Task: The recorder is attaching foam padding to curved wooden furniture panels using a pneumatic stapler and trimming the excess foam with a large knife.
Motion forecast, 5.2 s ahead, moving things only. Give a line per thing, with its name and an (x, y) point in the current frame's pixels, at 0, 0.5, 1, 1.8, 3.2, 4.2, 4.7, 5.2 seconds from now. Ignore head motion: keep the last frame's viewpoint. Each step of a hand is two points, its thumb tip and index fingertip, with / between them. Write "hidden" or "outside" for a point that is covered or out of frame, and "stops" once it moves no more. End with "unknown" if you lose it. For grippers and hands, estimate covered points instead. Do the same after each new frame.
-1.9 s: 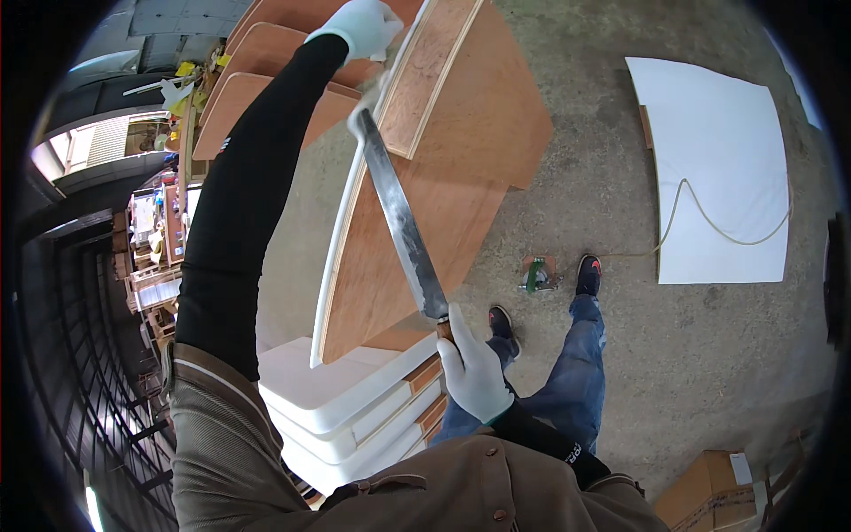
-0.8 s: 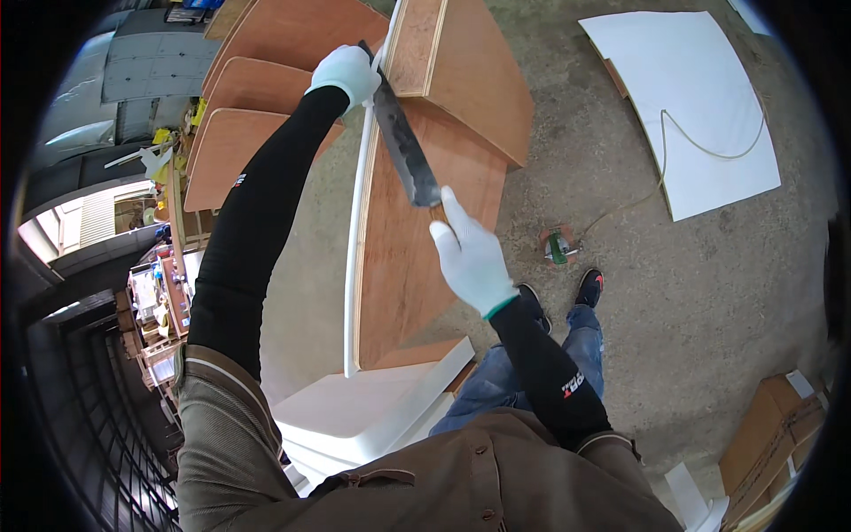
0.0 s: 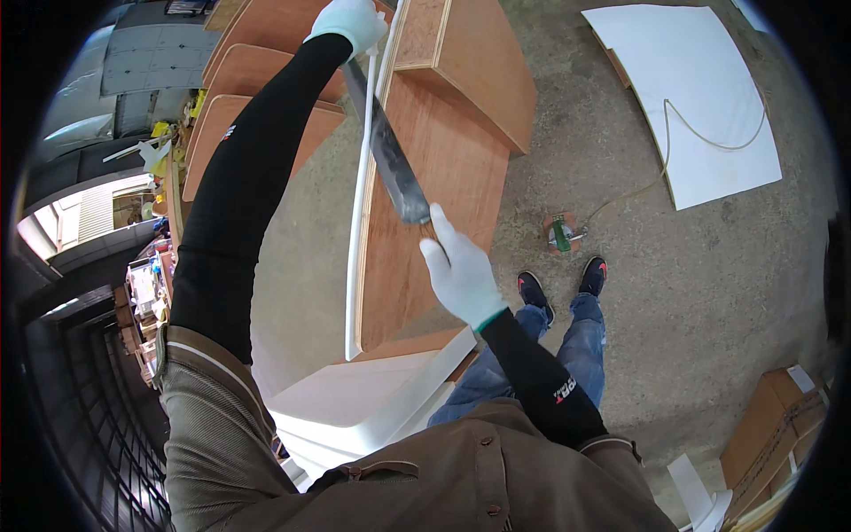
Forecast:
large knife with wooden handle: (391, 157) (416, 263) (407, 269) (394, 310) (395, 334) (427, 372) (409, 358) (433, 376)
white foam offcut strips: (372, 66) (383, 89) (359, 147) (360, 178) (349, 267) (353, 290) (347, 291) (346, 300)
left hand: (383, 15)/(359, 28) (351, 6)/(349, 33) (357, 176)/(347, 184) (359, 141)/(345, 145) (350, 297)/(341, 292) (336, 320)/(330, 298) (352, 328)/(346, 323) (347, 333)/(341, 326)
right hand: (429, 251)/(439, 212) (458, 369)/(464, 332) (449, 352)/(456, 312) (441, 382)/(444, 349) (451, 389)/(451, 358) (495, 429)/(490, 399) (480, 409)/(477, 378) (508, 424)/(499, 394)

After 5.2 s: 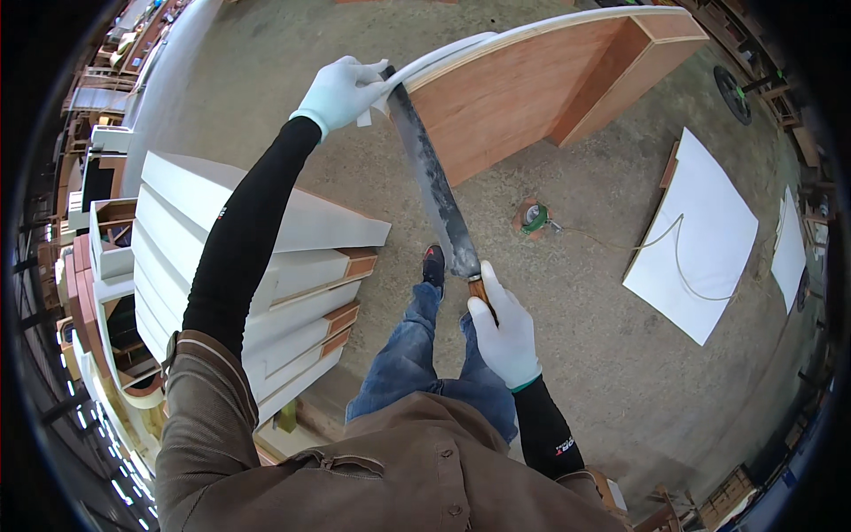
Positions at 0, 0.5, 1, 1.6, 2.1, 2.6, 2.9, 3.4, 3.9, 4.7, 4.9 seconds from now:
large knife with wooden handle: (436, 193) (428, 167) (441, 193) (591, 246) (610, 7) (383, 35) (392, 13) hidden hidden outside hidden
curved foam-padded wooden panel: (532, 86) (532, 86) (532, 86) (532, 86) (532, 86) (595, 59) (615, 44) outside (661, 30) (595, 26) (596, 23)
white foam offcut strips: (419, 64) (403, 58) (390, 84) (351, 138) (352, 271) (378, 150) (409, 51) outside hidden hidden hidden
left hand: (383, 88)/(375, 82) (371, 102)/(369, 98) (369, 103)/(368, 97) (305, 162)/(309, 156) (365, 202)/(361, 199) (431, 165)/(419, 154) (435, 116)/(421, 112) outside (605, 39)/(591, 31) outside outside
right hand: (476, 301)/(490, 261) (472, 279)/(485, 237) (486, 303)/(494, 266) (587, 377)/(611, 369) (601, 155)/(619, 154) (484, 90)/(487, 66) (499, 57)/(503, 41) unknown

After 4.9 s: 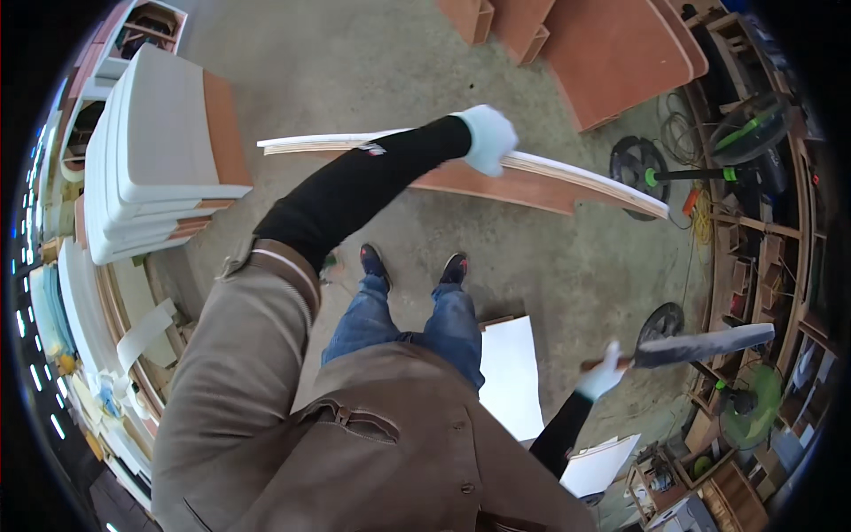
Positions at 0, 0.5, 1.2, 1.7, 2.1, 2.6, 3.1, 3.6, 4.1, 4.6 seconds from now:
large knife with wooden handle: (689, 348) (673, 301) (466, 145) (311, 196) (311, 201) (304, 196) (295, 183) (294, 189) (291, 188) (283, 199)
white foam offcut strips: hidden (468, 117) (143, 178) hidden hidden hidden hidden (293, 145) (275, 143) hidden
left hand: (499, 171)/(495, 154) (486, 102)/(490, 68) (174, 234)/(171, 228) (284, 130)/(292, 114) (292, 124)/(300, 119) (293, 121)/(298, 119) (292, 121)/(294, 117) (288, 119)/(292, 114) stops
right hand: (618, 343)/(621, 348) (579, 335)/(583, 332) (463, 270)/(467, 247) (319, 269)/(335, 240) (314, 279)/(331, 252) (307, 269)/(321, 244) (298, 258)/(312, 233) (294, 264)/(310, 238) (289, 266)/(306, 242) (279, 279)/(295, 253)

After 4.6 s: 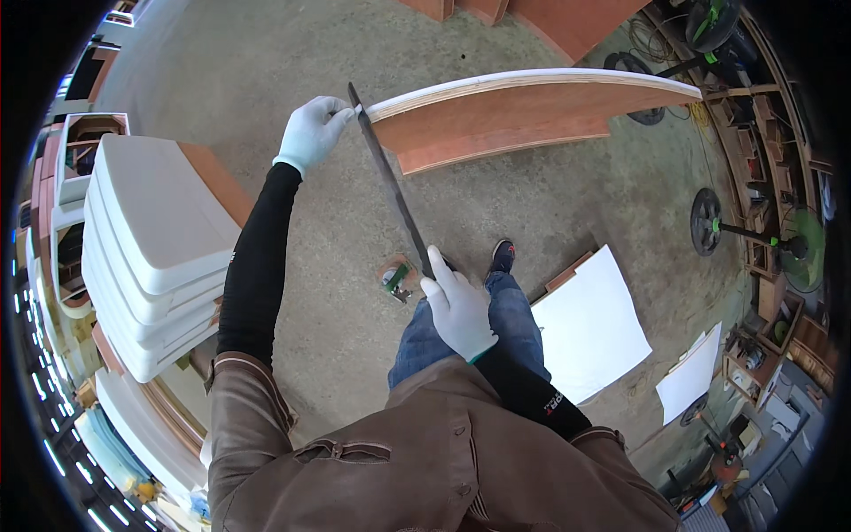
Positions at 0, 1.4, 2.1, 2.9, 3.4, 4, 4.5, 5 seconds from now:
large knife with wooden handle: (394, 193) (282, 245) (298, 527) outside outside (503, 523) (570, 517) (563, 518)
white foam offcut strips: hidden (531, 371) (486, 499) outside outside hidden hidden hidden
left hand: (349, 112)/(342, 110) (563, 398)/(562, 386) (501, 517)/(505, 517) outside outside outside/(359, 529) (396, 508)/(393, 501) (488, 482)/(483, 472)
right hand: (427, 284)/(433, 248) (421, 224)/(371, 202) (329, 521)/(305, 509) outside outside outside (547, 528)/(547, 528) (530, 531)/outside

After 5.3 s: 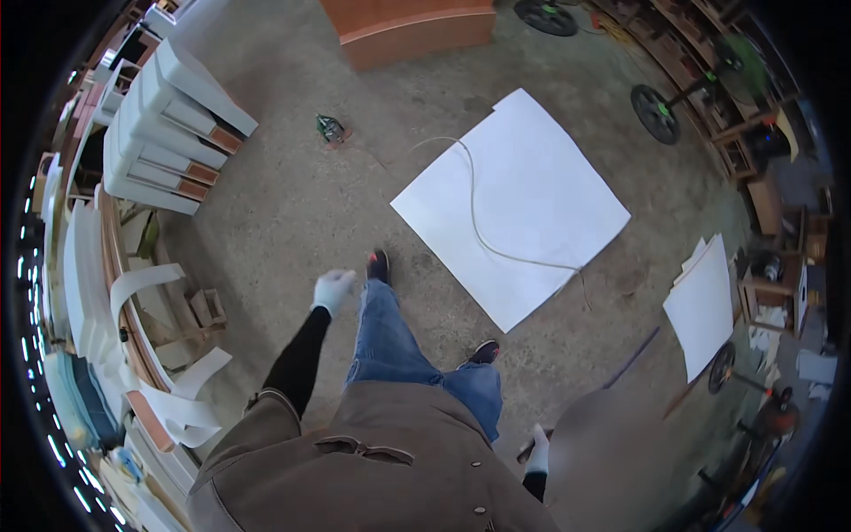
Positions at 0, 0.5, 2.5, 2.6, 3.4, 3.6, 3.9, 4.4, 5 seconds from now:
large knife with wooden handle: (625, 366) (482, 155) (521, 470) (532, 471) (675, 225) (655, 216) (628, 218) (621, 214) (669, 180)
curved foam-padded wooden panel: (512, 210) (512, 210) (512, 210) (512, 210) (512, 210) (512, 210) (514, 215) (523, 263) (547, 213)
green pneumatic gun with hose: (331, 129) (331, 129) (550, 367) (551, 372) (549, 360) stops
left hand: (353, 276)/(350, 277) (324, 140)/(316, 149) (531, 381)/(534, 367) (528, 374)/(529, 360) (599, 228)/(591, 209) (605, 216)/(603, 197) (598, 229)/(574, 220) (562, 262)/(539, 277) (572, 266)/(545, 280)
right hand: (541, 426)/(545, 429) (432, 186)/(440, 185) (473, 451)/(476, 457) (482, 448)/(485, 454) (656, 246)/(660, 249) (640, 233)/(642, 237) (615, 231)/(616, 235) (613, 248)/(604, 250) (659, 223)/(651, 222)

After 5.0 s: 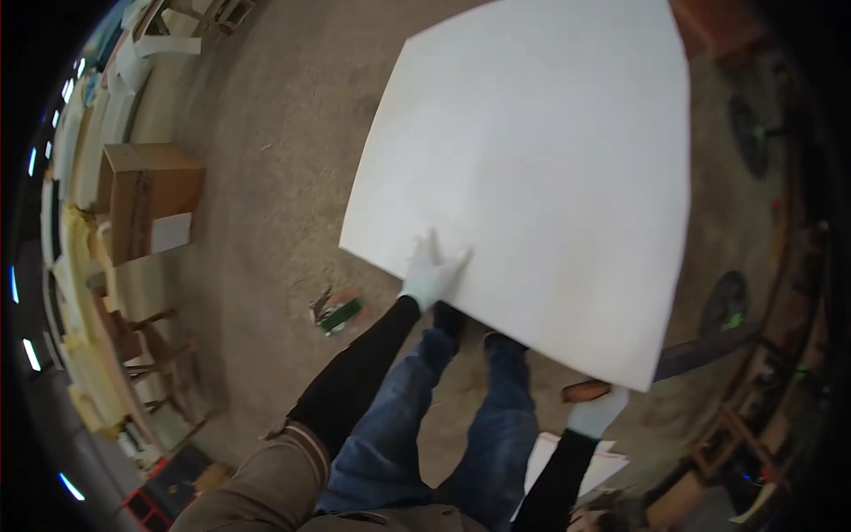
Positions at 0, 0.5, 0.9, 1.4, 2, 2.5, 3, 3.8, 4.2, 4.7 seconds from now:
large knife with wooden handle: (691, 355) (483, 239) outside hidden hidden outside outside outside outside outside
curved foam-padded wooden panel: (532, 186) (362, 73) (277, 84) (276, 99) (297, 85) (309, 83) (311, 76) (319, 2) stops
left hand: (469, 253)/(430, 231) (243, 326)/(226, 212) (196, 264)/(172, 209) (167, 251)/(177, 253) (197, 271)/(184, 263) (205, 280)/(183, 276) (221, 289)/(191, 289) unknown
right hand: (620, 373)/(614, 358) (362, 372)/(370, 363) (437, 278)/(467, 277) (688, 40)/(686, 39) outside outside outside outside outside outside

